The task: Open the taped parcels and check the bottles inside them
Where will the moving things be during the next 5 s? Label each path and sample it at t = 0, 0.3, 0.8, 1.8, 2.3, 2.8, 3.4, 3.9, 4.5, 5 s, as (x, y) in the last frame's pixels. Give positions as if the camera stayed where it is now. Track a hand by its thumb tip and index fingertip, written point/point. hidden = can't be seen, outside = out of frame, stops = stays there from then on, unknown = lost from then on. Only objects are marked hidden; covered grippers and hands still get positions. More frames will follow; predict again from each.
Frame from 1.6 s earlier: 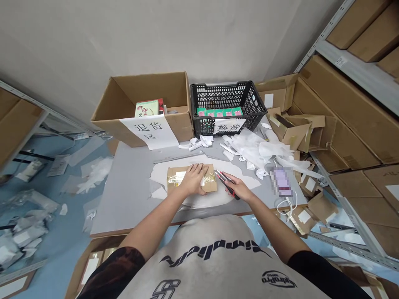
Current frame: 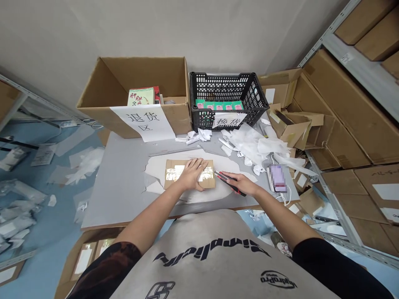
right hand: (225, 180)/(221, 172) (225, 181)/(221, 173) (226, 181)/(221, 173) (228, 181)/(221, 174) (229, 182)/(223, 175) (228, 183)/(222, 176) (230, 184)/(224, 176) (233, 188)/(226, 181) (230, 184)/(224, 177) (230, 183)/(224, 176)

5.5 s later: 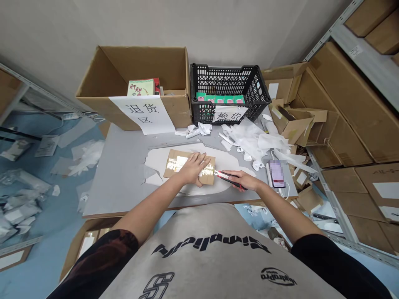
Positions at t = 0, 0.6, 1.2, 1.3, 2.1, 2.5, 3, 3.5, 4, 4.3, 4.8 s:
small taped cardboard parcel: (190, 167) (191, 167) (191, 166) (190, 166) (191, 170) (202, 168) (206, 170) stops
red and black utility knife: (231, 180) (232, 180) (231, 184) (231, 186) (224, 173) (217, 152) (201, 168) stops
left hand: (200, 185)/(210, 159) (200, 185)/(210, 160) (200, 184)/(210, 159) (200, 184)/(210, 159) (202, 188)/(202, 166) (196, 184)/(194, 169) (191, 185)/(194, 175) stops
right hand: (228, 177)/(222, 171) (230, 179)/(224, 173) (229, 183)/(222, 177) (231, 184)/(224, 178) (224, 172)/(223, 163) (218, 159)/(217, 152) (203, 170)/(199, 165) (203, 169)/(199, 164) (204, 168)/(201, 165) (206, 168)/(201, 166) (210, 170)/(205, 166)

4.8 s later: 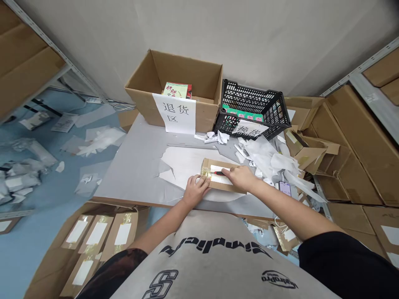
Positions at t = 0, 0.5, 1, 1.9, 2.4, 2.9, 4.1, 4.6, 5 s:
red and black utility knife: (222, 174) (230, 175) (238, 174) (234, 176) (246, 178) (254, 180) (256, 180) (256, 181) (264, 181)
left hand: (210, 188)/(211, 180) (210, 187)/(211, 179) (218, 189)/(217, 179) (218, 189)/(218, 177) (218, 188)/(218, 177) (216, 188)/(218, 177) (231, 191)/(232, 178) stops
right hand: (230, 177)/(224, 172) (237, 178)/(232, 173) (242, 179)/(237, 173) (241, 181)/(235, 176) (254, 180)/(247, 177) (261, 183)/(255, 180) (268, 184)/(259, 181) (267, 185)/(260, 182) (269, 185)/(262, 180)

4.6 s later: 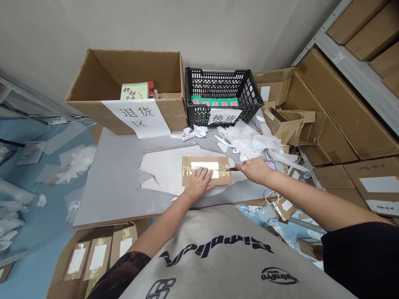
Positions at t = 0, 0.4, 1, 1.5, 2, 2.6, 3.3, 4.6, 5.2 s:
red and black utility knife: (236, 169) (243, 167) (241, 169) (238, 169) (236, 166) (238, 166) (243, 157) (232, 171) (230, 174)
left hand: (213, 186)/(212, 172) (213, 184)/(214, 170) (210, 186)/(212, 157) (211, 185)/(213, 157) (211, 184)/(212, 157) (210, 185)/(211, 157) (210, 186)/(213, 158) (207, 193)/(212, 169) (210, 187)/(212, 171)
right hand: (246, 170)/(240, 169) (247, 170)/(242, 166) (246, 174)/(240, 168) (243, 171)/(238, 167) (242, 166)/(238, 165) (244, 166)/(239, 165) (245, 161)/(241, 156) (233, 170)/(230, 167) (234, 176)/(228, 171)

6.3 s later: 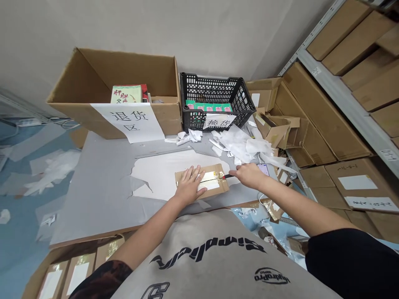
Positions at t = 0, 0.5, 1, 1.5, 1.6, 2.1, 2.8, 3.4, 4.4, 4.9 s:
red and black utility knife: (229, 176) (229, 176) (233, 176) (236, 175) (233, 175) (232, 175) (229, 175) (231, 180) (232, 181) (208, 182)
right hand: (239, 176)/(231, 176) (239, 176)/(233, 176) (244, 176)/(237, 176) (241, 176)/(236, 175) (240, 176)/(235, 175) (241, 175)/(235, 175) (222, 179)/(225, 174) (225, 179)/(227, 181) (226, 178)/(226, 179) (208, 187)/(210, 182)

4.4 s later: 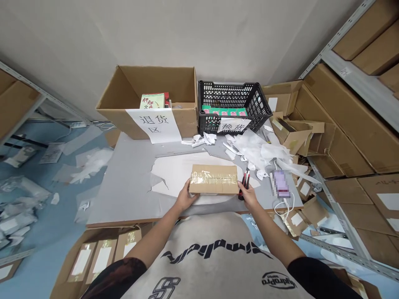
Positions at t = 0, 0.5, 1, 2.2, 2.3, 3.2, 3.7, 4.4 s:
red and black utility knife: (244, 184) (220, 183) (216, 182) (230, 177) (230, 179) (246, 178) (254, 180) (247, 180)
left hand: (199, 194)/(192, 177) (195, 187)/(197, 173) (201, 189)/(201, 173) (199, 185)/(199, 174) (199, 185)/(199, 174) (200, 185)/(199, 174) (217, 192)/(218, 174) (223, 200)/(227, 177)
right hand: (239, 181)/(238, 182) (220, 187)/(222, 183) (216, 185)/(217, 181) (237, 179)/(231, 177) (240, 179)/(233, 177) (251, 182)/(249, 179) (256, 185)/(251, 181) (250, 184)/(243, 175)

